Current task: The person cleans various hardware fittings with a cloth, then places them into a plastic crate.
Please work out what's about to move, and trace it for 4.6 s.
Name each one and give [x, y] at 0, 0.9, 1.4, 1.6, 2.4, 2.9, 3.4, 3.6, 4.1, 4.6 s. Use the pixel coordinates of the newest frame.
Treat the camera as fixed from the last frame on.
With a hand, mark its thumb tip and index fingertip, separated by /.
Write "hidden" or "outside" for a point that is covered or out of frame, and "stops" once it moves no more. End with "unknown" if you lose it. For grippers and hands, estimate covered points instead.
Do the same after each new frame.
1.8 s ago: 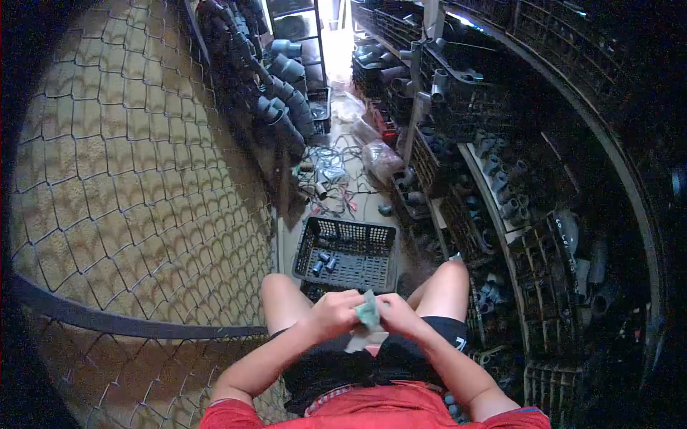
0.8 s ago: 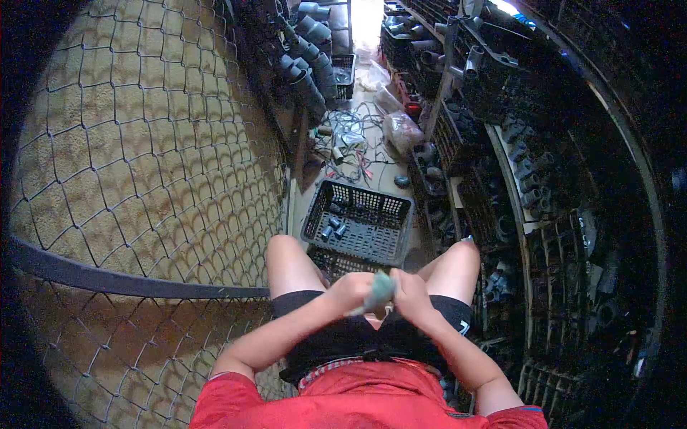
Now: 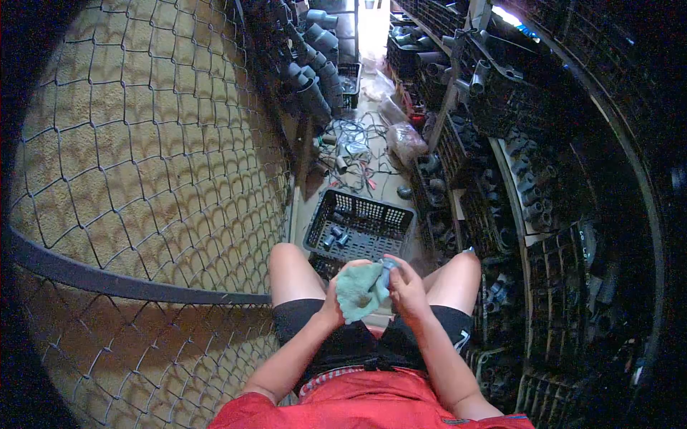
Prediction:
green cloth: [359, 290] [356, 292] [351, 276] [355, 276] [345, 262] [341, 232] [353, 248] [353, 248] [387, 239] [366, 284]
gray plastic pipe fitting: [386, 273] [510, 164] [574, 171] [572, 173] hidden hidden hidden hidden hidden hidden
gray plastic pipe fitting: [343, 239] [343, 239] [343, 239] [343, 239] [343, 239] [343, 239] [343, 239] [346, 239] [397, 233] [383, 270]
left hand: [375, 290]/[371, 265] [370, 281]/[365, 276] [362, 262]/[360, 262] [365, 262]/[363, 262] [347, 243]/[352, 242] [338, 228]/[335, 226] [345, 246]/[346, 243] [348, 244]/[346, 245] [375, 237]/[390, 227] [373, 277]/[369, 261]
right hand: [392, 267]/[386, 255] [503, 171]/[521, 155] [571, 181]/[578, 164] [567, 183]/[573, 165] [574, 144]/[582, 126] [416, 227]/[413, 221] [382, 241]/[383, 239] [381, 241]/[381, 239] [394, 230]/[393, 229] [379, 274]/[381, 263]

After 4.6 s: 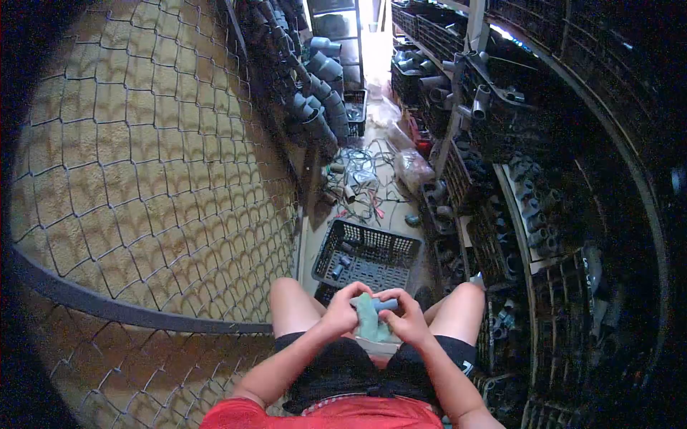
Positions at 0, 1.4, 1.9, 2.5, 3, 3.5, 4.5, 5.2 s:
green cloth: [368, 319] [378, 331] [398, 305] [391, 322] [387, 321] [373, 309] [403, 313] [364, 288]
gray plastic pipe fitting: [385, 305] [396, 326] [401, 327] [400, 333] [396, 335] [409, 310] hidden [542, 145]
left hand: [375, 311]/[372, 296] [377, 324]/[380, 315] [391, 339]/[392, 323] [393, 353]/[390, 354] [392, 351]/[391, 359] [383, 337]/[386, 327] [390, 331]/[393, 319] [363, 294]/[361, 286]
right hand: [381, 310]/[382, 299] [406, 312]/[400, 319] [407, 308]/[395, 312] [404, 321]/[401, 327] [396, 326]/[395, 329] [422, 297]/[404, 293] [400, 316]/[395, 317] [544, 147]/[546, 137]

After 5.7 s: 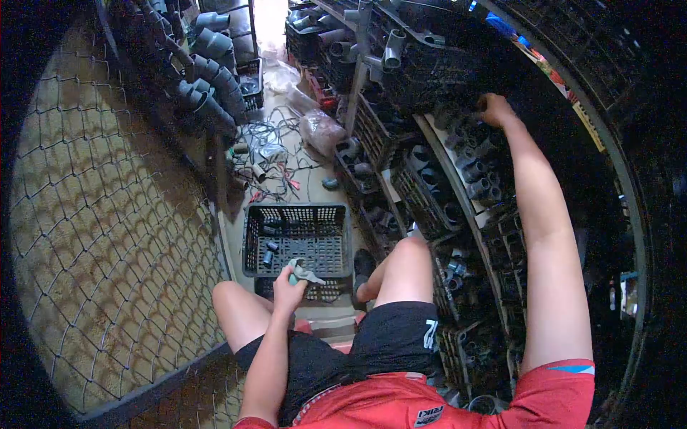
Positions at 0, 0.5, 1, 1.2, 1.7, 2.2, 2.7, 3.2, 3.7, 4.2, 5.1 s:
green cloth: [303, 273] [299, 270] [225, 230] [234, 217] [237, 226] [255, 214] [308, 290] [330, 358] [336, 344] [347, 351] [323, 324]
gray plastic pipe fitting: [273, 246] [273, 246] [273, 246] [273, 246] [271, 243] [283, 228] [322, 282] [327, 341] hidden hidden [334, 313]
left hand: [304, 279]/[298, 269] [300, 277]/[293, 266] [222, 230]/[226, 226] [230, 223]/[228, 217] [234, 234]/[232, 230] [256, 222]/[252, 213] [309, 299]/[303, 278] [342, 341]/[333, 333] [344, 342]/[326, 341] [332, 366]/[326, 367] [324, 337]/[312, 310]
right hand: [477, 115]/[481, 104] [472, 102]/[476, 82] [325, 118]/[321, 114] [286, 197]/[285, 193] [271, 255]/[270, 248] [281, 227]/[282, 225] [316, 291]/[313, 288] [335, 351]/[327, 340] [339, 351]/[337, 348] [334, 366]/[344, 368] [329, 326]/[330, 301]

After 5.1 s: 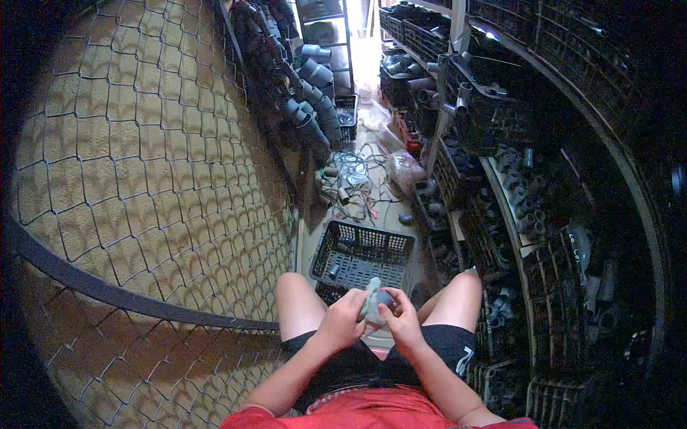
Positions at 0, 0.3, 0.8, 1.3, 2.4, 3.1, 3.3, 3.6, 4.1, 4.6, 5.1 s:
green cloth: [372, 302] [371, 312] [367, 301] [369, 284] [356, 276] [357, 276] [357, 277] [353, 265] [336, 252] [342, 274] [385, 258]
gray plastic pipe fitting: [384, 300] [385, 309] [385, 293] [382, 296] [543, 157] [537, 208] [534, 207] hidden hidden hidden hidden
gray plastic pipe fitting: [334, 270] [334, 270] [334, 270] [334, 270] [334, 270] [334, 270] [334, 270] [334, 270] [335, 269] [337, 269] [349, 279]
left hand: [369, 316]/[368, 287] [375, 322]/[375, 305] [378, 310]/[378, 300] [379, 295]/[382, 286] [355, 270]/[362, 278] [356, 270]/[362, 277] [358, 271]/[363, 277] [349, 261]/[354, 265] [336, 255]/[333, 253] [339, 276]/[337, 275] [384, 262]/[388, 255]
right hand: [377, 307]/[384, 288] [381, 321]/[384, 300] [380, 303]/[390, 283] [383, 304]/[380, 288] [546, 176]/[547, 164] [546, 219]/[547, 204] [543, 215]/[544, 198] [543, 143]/[546, 131] [385, 271]/[385, 268] [374, 271]/[376, 270] [393, 250]/[393, 255]

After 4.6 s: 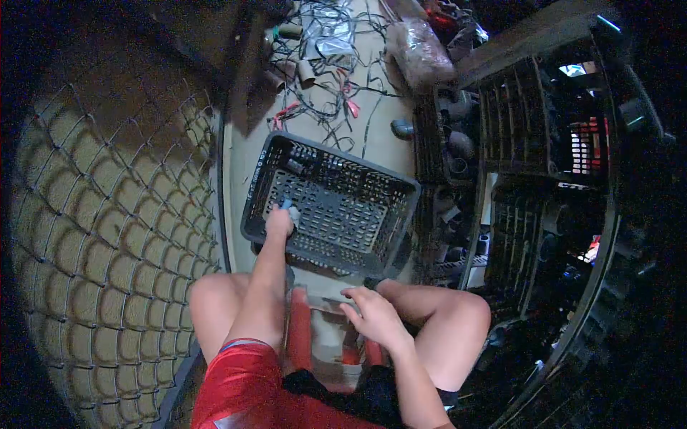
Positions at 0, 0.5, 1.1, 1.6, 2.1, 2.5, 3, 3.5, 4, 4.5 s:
green cloth: [293, 216] [374, 354] outside outside outside outside outside outside outside outside
gray plastic pipe fitting: [286, 204] [301, 275] outside outside outside outside outside outside outside outside
left hand: [288, 220]/[285, 214] [371, 364]/[380, 345] outside outside outside outside outside outside outside outside
right hand: [347, 306]/[350, 293] [391, 310]/[385, 295] outside/[349, 428] outside outside outside outside outside outside outside

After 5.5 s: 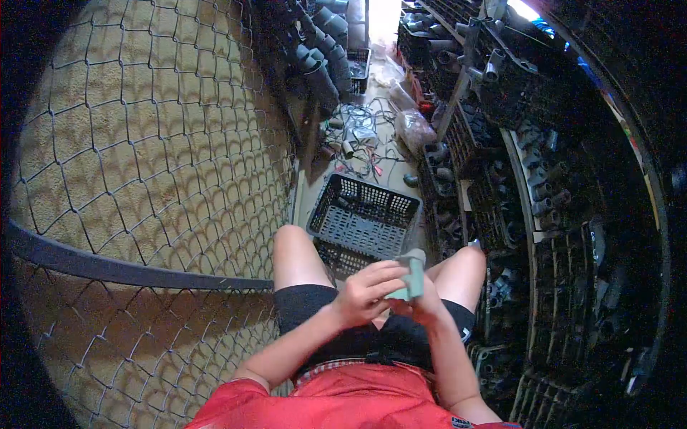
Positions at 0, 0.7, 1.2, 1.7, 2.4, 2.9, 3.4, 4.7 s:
green cloth: [409, 277] [370, 249] [371, 248] [371, 247] [372, 246] [340, 203] [344, 215] [391, 252]
gray plastic pipe fitting: hidden [560, 120] [551, 138] [548, 139] [545, 141] hidden hidden hidden
left hand: [397, 294]/[401, 281] [359, 236]/[363, 242] [360, 233]/[364, 241] [361, 234]/[365, 241] [360, 234]/[364, 240] [338, 197]/[335, 202] [346, 210]/[345, 204] [392, 276]/[394, 255]
right hand: [410, 270]/[399, 274] [550, 124]/[558, 115] [548, 145]/[552, 137] [546, 144]/[549, 135] [545, 146]/[547, 135] [497, 127]/[500, 115] [400, 216]/[400, 210] [399, 253]/[394, 241]

